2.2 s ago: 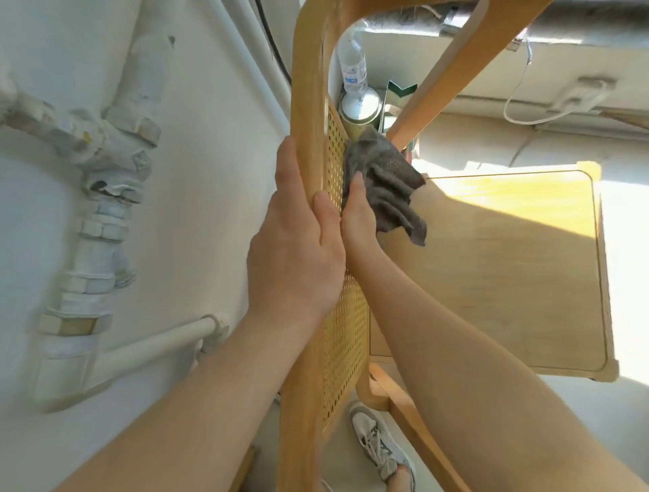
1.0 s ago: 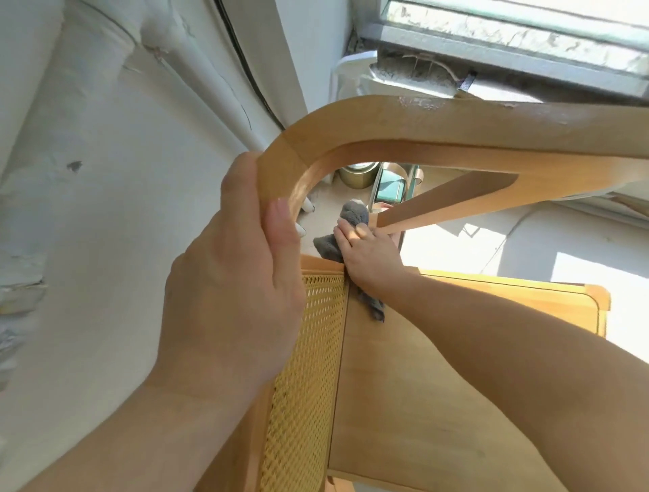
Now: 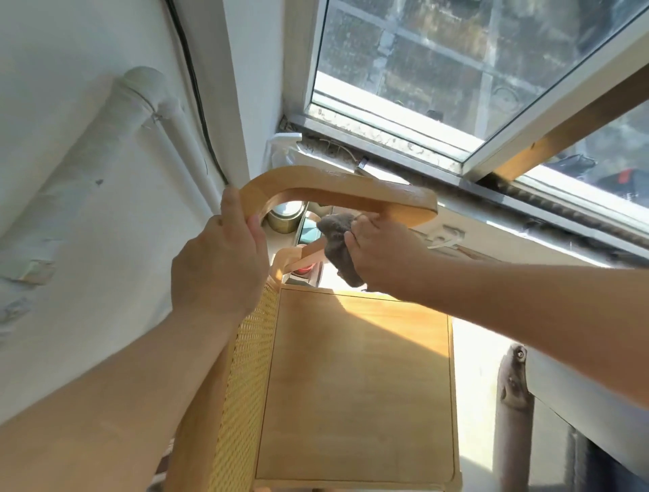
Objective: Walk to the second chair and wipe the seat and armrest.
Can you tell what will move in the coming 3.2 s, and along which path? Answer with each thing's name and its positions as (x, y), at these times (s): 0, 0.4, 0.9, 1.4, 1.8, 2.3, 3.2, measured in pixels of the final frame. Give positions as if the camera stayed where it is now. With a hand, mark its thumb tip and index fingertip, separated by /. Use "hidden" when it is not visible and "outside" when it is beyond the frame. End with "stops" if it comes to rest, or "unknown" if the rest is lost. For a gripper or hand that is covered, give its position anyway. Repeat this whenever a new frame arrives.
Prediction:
gray cleaning cloth: (340, 246) (336, 251) (367, 244) (416, 226) (318, 259) (292, 249) (271, 170)
left hand: (256, 215)/(234, 183) (253, 210)/(236, 182) (255, 212)/(243, 188) (261, 214)/(247, 191) (258, 214)/(246, 191) (255, 207)/(240, 187) (253, 209)/(243, 203)
right hand: (363, 257)/(357, 238) (378, 269)/(360, 258) (349, 244)/(380, 231) (355, 207)/(416, 218) (306, 238)/(321, 254) (287, 252)/(288, 240) (292, 190)/(297, 180)

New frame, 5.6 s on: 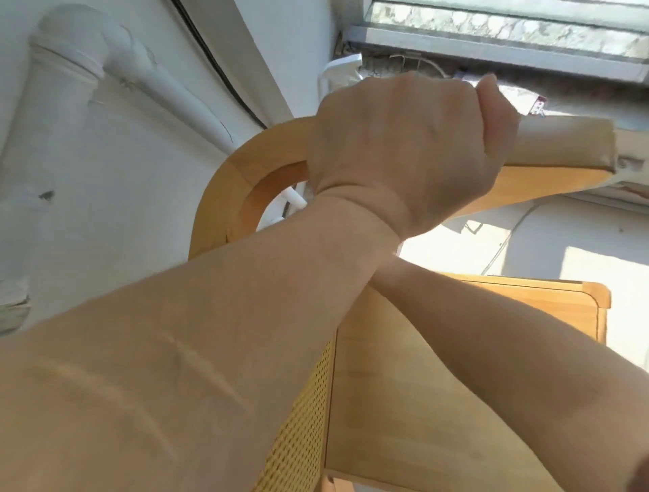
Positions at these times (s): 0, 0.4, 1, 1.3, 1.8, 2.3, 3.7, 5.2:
gray cleaning cloth: hidden hidden hidden (274, 348) outside outside outside outside

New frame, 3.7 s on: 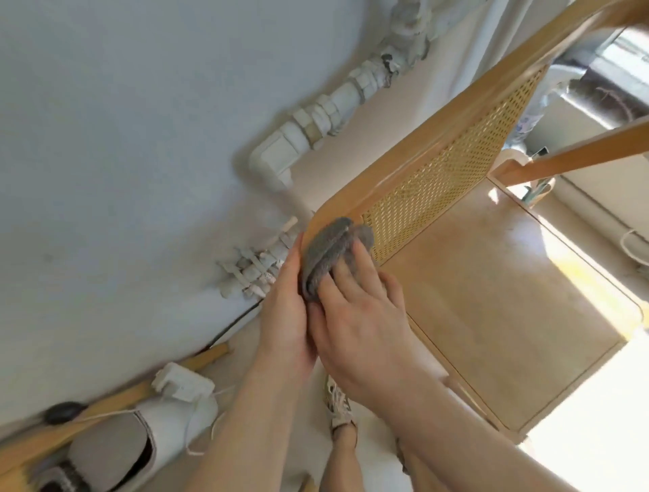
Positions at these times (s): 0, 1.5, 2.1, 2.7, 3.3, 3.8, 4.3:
gray cleaning cloth: (331, 252) (358, 340) (397, 364) (391, 388) (370, 349) (407, 413) (418, 385)
left hand: (303, 247)/(336, 245) (389, 344)/(345, 314) (434, 385)/(375, 343) (354, 333)/(350, 295) (342, 289)/(317, 263) (338, 238)/(322, 207) (346, 215)/(342, 193)
right hand: (316, 298)/(321, 270) (421, 376)/(390, 356) (466, 415)/(446, 379) (418, 370)/(418, 402) (396, 378)/(394, 360) (385, 352)/(380, 377) (345, 333)/(355, 340)

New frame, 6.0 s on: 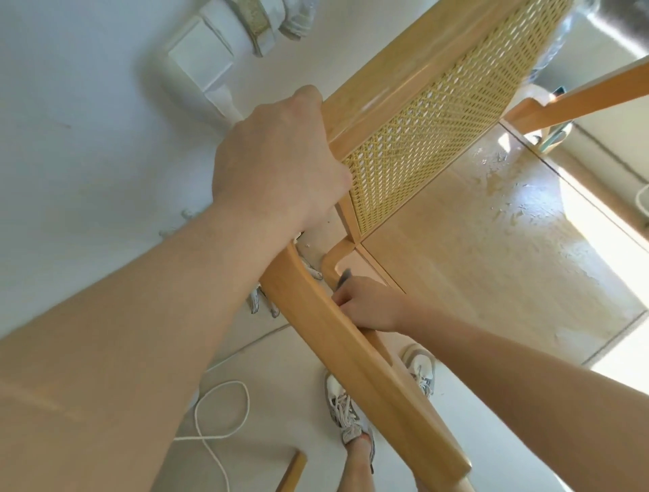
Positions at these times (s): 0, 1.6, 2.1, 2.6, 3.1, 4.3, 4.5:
gray cleaning cloth: (345, 278) (464, 303) (441, 261) (542, 161) (608, 263) (467, 406) (490, 471)
left hand: (318, 160)/(316, 129) (513, 241)/(496, 223) (460, 239)/(476, 220) (562, 194)/(569, 166) (642, 302)/(644, 269) (473, 443)/(462, 407) (471, 453)/(474, 446)
right hand: (331, 318)/(336, 331) (484, 312)/(497, 275) (428, 270)/(429, 242) (523, 194)/(545, 163) (585, 288)/(618, 260) (472, 436)/(450, 409) (492, 446)/(464, 435)

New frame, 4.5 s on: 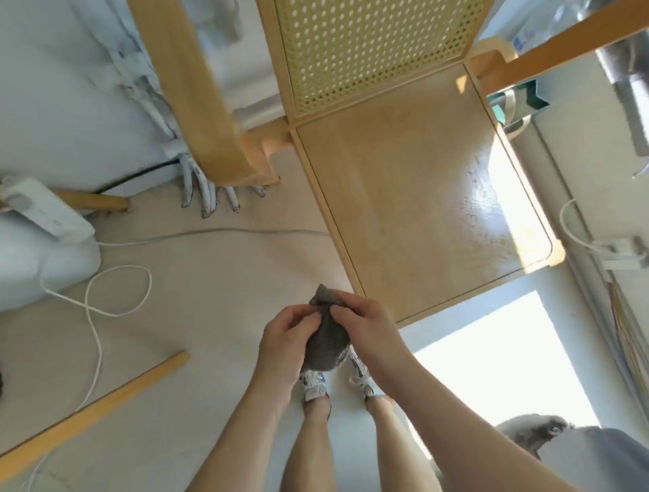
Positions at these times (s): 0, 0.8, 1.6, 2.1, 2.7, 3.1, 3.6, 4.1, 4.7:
gray cleaning cloth: (324, 333) outside outside outside outside outside outside outside outside
left hand: (315, 318)/(321, 313) outside outside outside outside outside outside outside outside
right hand: (334, 311)/(313, 296) (181, 459)/(178, 452) outside outside outside outside outside outside outside

